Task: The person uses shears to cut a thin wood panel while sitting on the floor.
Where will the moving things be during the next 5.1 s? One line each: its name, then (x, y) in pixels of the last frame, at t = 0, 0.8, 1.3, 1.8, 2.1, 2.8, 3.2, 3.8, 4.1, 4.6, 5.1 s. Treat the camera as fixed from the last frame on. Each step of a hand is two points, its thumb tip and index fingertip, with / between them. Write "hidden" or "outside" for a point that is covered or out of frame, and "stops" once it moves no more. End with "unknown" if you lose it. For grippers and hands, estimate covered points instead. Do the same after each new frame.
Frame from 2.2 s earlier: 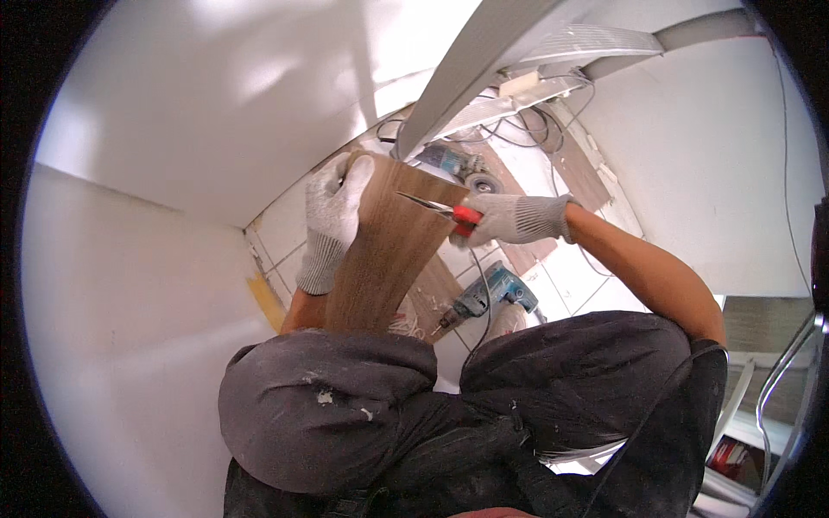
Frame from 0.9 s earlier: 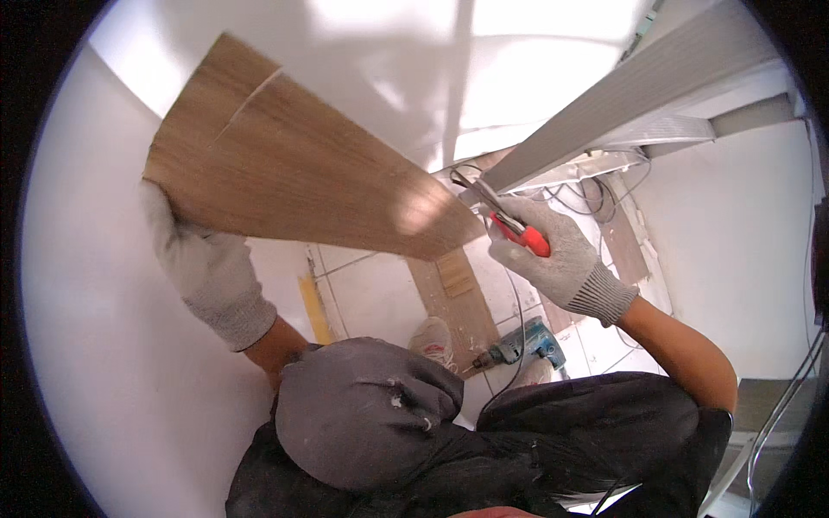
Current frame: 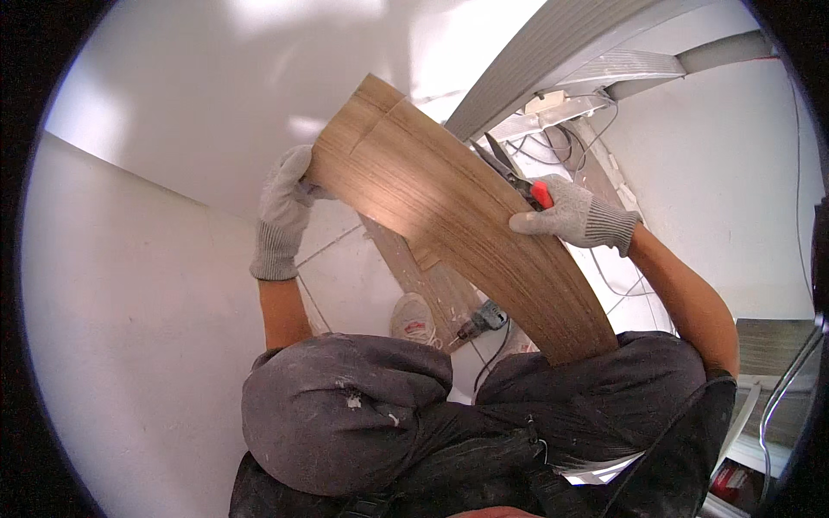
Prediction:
thin wood-grain panel: (466, 214) (416, 245) (499, 201) (515, 215) (519, 221) (517, 231) stops
red-handled shears: (522, 185) (560, 212) (507, 306) (481, 304) (480, 308) (470, 292) (467, 286) (461, 285) (461, 287) (470, 290) (469, 288)
left hand: (296, 151)/(321, 147) (218, 206)/(234, 202) (426, 170)/(445, 185) (458, 199)/(472, 213) (464, 213)/(474, 226) (463, 225)/(462, 233) (459, 224)/(463, 235) (458, 224)/(460, 232) (454, 227)/(457, 234) (466, 230)/(463, 221) (471, 229)/(467, 221)
right hand: (508, 227)/(526, 211) (570, 230)/(549, 194) (488, 323)/(476, 312) (465, 329)/(464, 323) (468, 322)/(469, 324) (458, 312)/(464, 309) (461, 303)/(465, 300) (457, 306)/(465, 294) (458, 304)/(463, 297) (464, 303)/(464, 305) (459, 301)/(464, 303)

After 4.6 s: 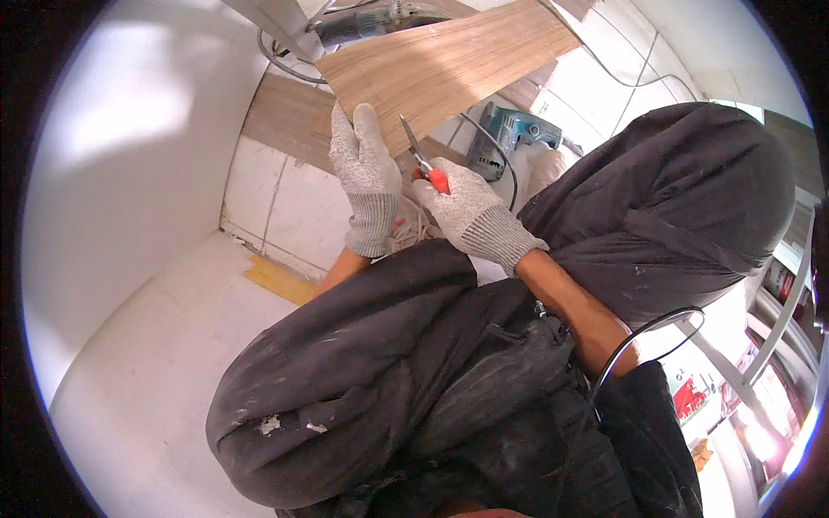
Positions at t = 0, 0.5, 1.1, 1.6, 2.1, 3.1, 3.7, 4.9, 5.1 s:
thin wood-grain panel: (443, 69) (438, 68) (450, 66) (448, 69) (449, 68) (449, 71) (451, 70) (460, 64) (456, 66)
left hand: (361, 107)/(361, 94) (366, 102)/(363, 91) (384, 107)/(385, 127) (384, 107)/(385, 141) (386, 110)/(392, 143) (402, 114)/(409, 153) (400, 118)/(407, 152) (428, 124)/(420, 132) (429, 124)/(421, 136)
right hand: (424, 187)/(430, 185) (417, 188)/(429, 183) (424, 196)/(426, 184) (418, 196)/(421, 186) (412, 191)/(436, 193) (422, 191)/(428, 197) (424, 199)/(433, 195) (444, 164)/(425, 179) (444, 160)/(421, 179)

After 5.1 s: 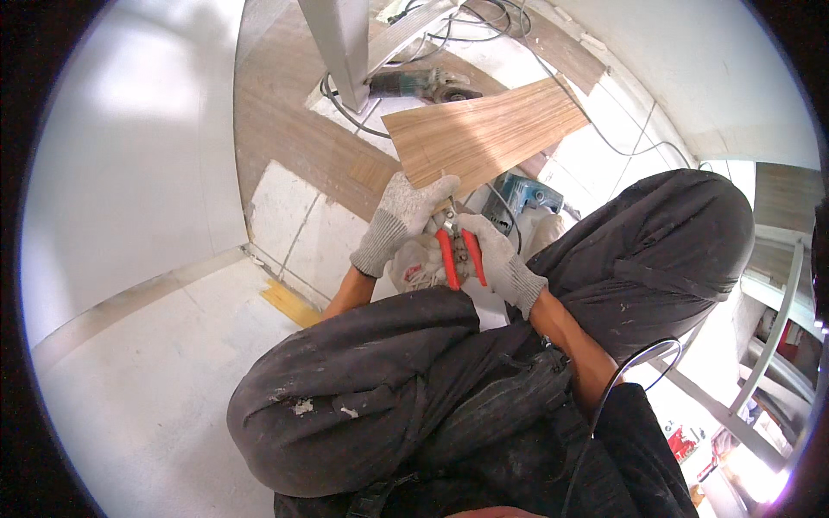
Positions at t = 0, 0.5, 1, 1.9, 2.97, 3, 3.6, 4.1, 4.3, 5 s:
red-handled shears: (451, 225) (453, 220) (460, 214) (460, 219) (453, 226) (455, 225) (464, 225) stops
left hand: (458, 181)/(448, 191) (434, 161)/(424, 185) (431, 162)/(429, 193) (437, 168)/(439, 201) (432, 183)/(424, 217) (434, 182)/(428, 215) (438, 186)/(425, 223) (435, 170)/(434, 207) (433, 164)/(438, 196) (437, 166)/(438, 203)
right hand: (466, 214)/(444, 227) (464, 211)/(446, 233) (450, 215)/(450, 245) (445, 231)/(445, 240) (447, 245)/(444, 248) (448, 247)/(446, 245) (449, 241)/(454, 252) (447, 237)/(448, 232) (447, 237)/(449, 229) (451, 236)/(445, 235)

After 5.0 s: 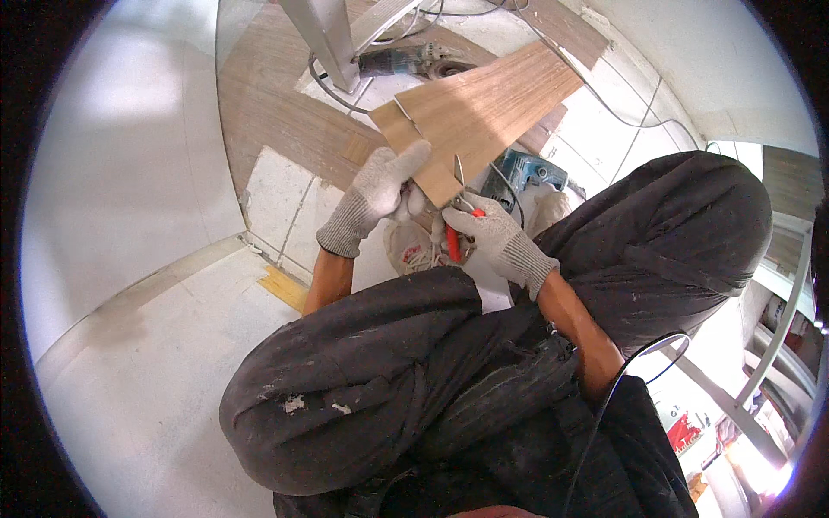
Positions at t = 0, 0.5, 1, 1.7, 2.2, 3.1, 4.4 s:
thin wood-grain panel: (482, 111) (496, 111) (492, 118) (502, 111) (478, 114) stops
red-handled shears: (464, 203) (472, 197) (470, 201) (485, 187) (484, 188) (482, 190) (524, 176)
small wood-grain strip with dark backing: hidden hidden hidden (465, 179) (350, 182) (366, 130) (247, 105)
small wood-grain scrap: (362, 152) (362, 152) (362, 152) (362, 152) (362, 152) (362, 152) (206, 147)
left hand: (429, 144)/(433, 183) (433, 171)/(401, 133) (423, 186)/(431, 151) (445, 188)/(439, 170) (348, 161)/(349, 176) (385, 160)/(397, 146) (233, 112)/(240, 96)
right hand: (448, 217)/(442, 216) (454, 209)/(460, 220) (449, 211)/(456, 213) (459, 198)/(463, 198) (458, 186)/(460, 203) (456, 191)/(456, 199) (500, 199)/(488, 166)

